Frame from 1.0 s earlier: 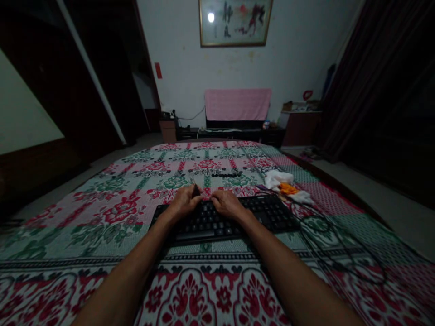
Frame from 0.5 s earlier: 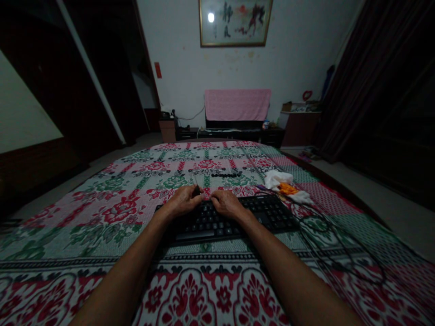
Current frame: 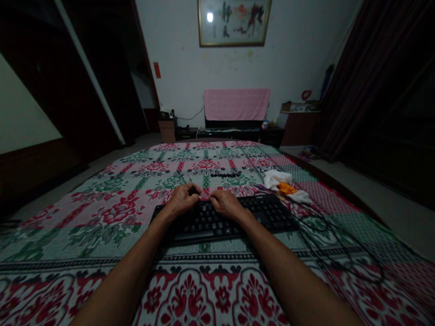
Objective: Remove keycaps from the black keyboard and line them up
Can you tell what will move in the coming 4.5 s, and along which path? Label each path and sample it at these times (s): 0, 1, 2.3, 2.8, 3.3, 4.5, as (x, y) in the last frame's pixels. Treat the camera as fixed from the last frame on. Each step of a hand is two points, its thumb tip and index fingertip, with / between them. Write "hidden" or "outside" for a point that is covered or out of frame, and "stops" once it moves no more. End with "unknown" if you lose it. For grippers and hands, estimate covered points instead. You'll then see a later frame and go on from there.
left hand: (196, 197)/(200, 194) (200, 191)/(199, 184) (196, 194)/(199, 190) (199, 194)/(201, 191) (200, 191)/(200, 187) (201, 196)/(204, 192)

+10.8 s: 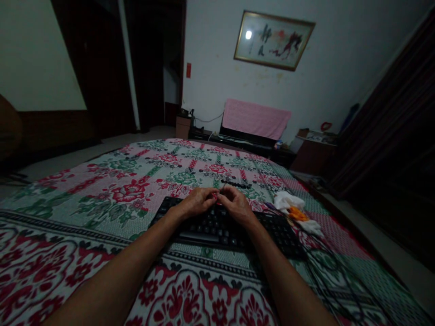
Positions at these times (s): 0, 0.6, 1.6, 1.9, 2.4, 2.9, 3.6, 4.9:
small black prying tool: (226, 194) (229, 190) (223, 194) (222, 195) (218, 197) stops
left hand: (214, 199)/(220, 195) (202, 202)/(197, 210) (200, 205)/(203, 209) stops
right hand: (218, 195)/(219, 193) (223, 194)/(222, 193) (215, 198)/(217, 195) (214, 199)/(216, 196) (212, 201)/(212, 199) stops

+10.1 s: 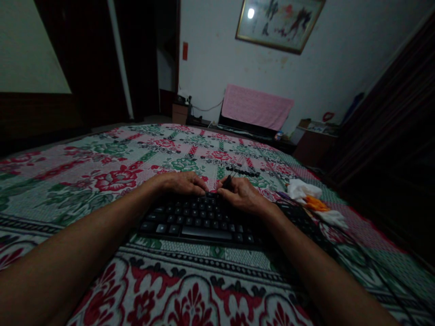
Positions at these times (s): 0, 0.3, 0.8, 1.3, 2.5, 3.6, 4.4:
small black prying tool: (227, 183) (226, 180) (230, 183) (232, 182) (230, 178) (241, 174) (237, 179)
black keycap: hidden hidden hidden hidden (215, 195) (227, 184) (223, 183)
left hand: (205, 195)/(208, 199) (205, 195)/(208, 199) (205, 195)/(208, 199) (205, 195)/(208, 199) (206, 196)/(209, 200) (215, 190)/(217, 190) (215, 185)/(222, 182)
right hand: (222, 191)/(219, 194) (220, 188)/(218, 191) (222, 189)/(221, 192) (224, 189)/(220, 191) (220, 186)/(221, 191) (229, 176)/(228, 181) (227, 184)/(223, 182)

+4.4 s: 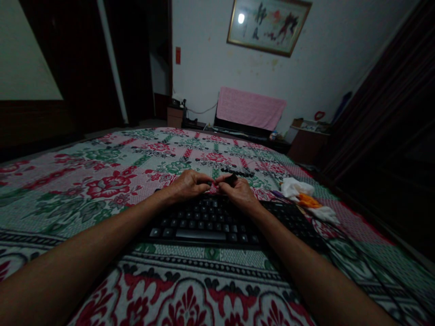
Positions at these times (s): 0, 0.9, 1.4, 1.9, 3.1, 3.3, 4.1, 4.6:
small black prying tool: (230, 180) (231, 163) (232, 164) (232, 164) (218, 183) (218, 180) (214, 184) (213, 182)
black keycap: (216, 185) (222, 169) (217, 170) stops
left hand: (209, 187)/(215, 183) (205, 190)/(206, 192) (204, 190)/(206, 193) (205, 190)/(205, 194) (193, 199)/(200, 199) (193, 199)/(201, 198) stops
right hand: (220, 185)/(216, 184) (226, 167)/(226, 167) (220, 170)/(219, 170) (230, 165)/(226, 163) (208, 192)/(209, 187) (209, 189)/(210, 185) (205, 191)/(206, 190) (205, 190)/(206, 190)

